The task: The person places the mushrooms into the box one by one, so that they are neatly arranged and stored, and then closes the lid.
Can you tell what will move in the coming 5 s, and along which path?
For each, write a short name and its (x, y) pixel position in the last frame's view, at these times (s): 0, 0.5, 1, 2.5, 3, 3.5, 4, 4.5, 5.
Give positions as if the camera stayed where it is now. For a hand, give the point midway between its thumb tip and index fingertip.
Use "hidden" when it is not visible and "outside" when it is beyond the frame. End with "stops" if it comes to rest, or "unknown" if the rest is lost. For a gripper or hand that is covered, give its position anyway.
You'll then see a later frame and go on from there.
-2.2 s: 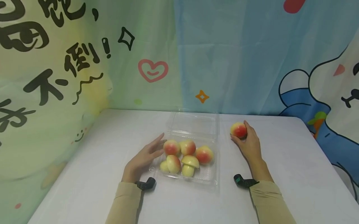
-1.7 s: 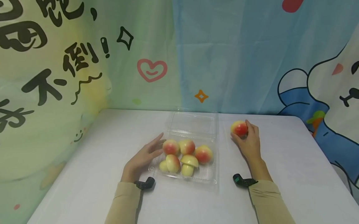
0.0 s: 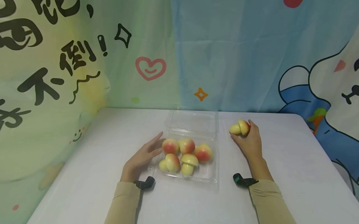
yellow and red toy mushroom: (241, 128) (236, 122) (229, 118) (227, 120) (230, 121) (227, 123) (222, 127) (214, 136) (207, 148)
right hand: (243, 127) (240, 124) (234, 120) (231, 121) (233, 122) (229, 123) (224, 129) (216, 136) (210, 148)

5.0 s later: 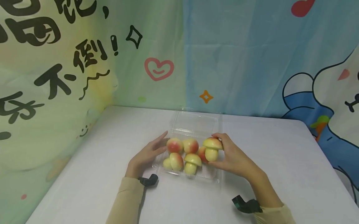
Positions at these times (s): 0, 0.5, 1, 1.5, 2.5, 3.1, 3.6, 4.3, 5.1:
yellow and red toy mushroom: (212, 148) (210, 159) (209, 163) (209, 163) (208, 162) (207, 162) stops
right hand: (214, 149) (210, 160) (210, 164) (211, 161) (216, 164) (210, 161) (213, 165) (208, 162) (209, 166)

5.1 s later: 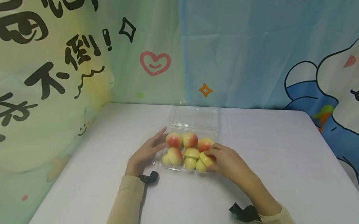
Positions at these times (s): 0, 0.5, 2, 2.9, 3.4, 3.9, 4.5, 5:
right hand: (209, 162) (211, 164) (195, 156) (204, 144) (209, 144) (212, 149) (210, 161) (196, 155)

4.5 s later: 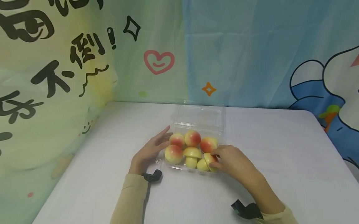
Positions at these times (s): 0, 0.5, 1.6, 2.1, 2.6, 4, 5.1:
right hand: (214, 160) (199, 155) (215, 122) (231, 117) (229, 122) (227, 122) (228, 119)

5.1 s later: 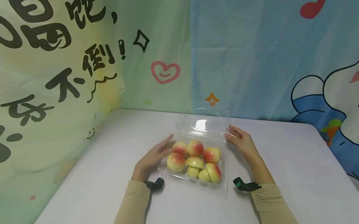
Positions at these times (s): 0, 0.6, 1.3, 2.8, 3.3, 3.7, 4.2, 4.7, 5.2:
right hand: (231, 129) (232, 128) (234, 127) (238, 129) (235, 132) (233, 134) (233, 136) (236, 141) (236, 146)

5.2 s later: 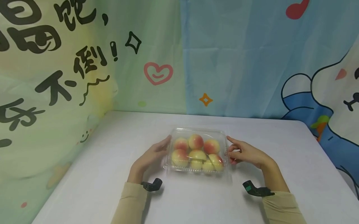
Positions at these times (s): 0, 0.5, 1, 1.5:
left hand: (174, 143) (173, 149) (173, 149) (173, 157)

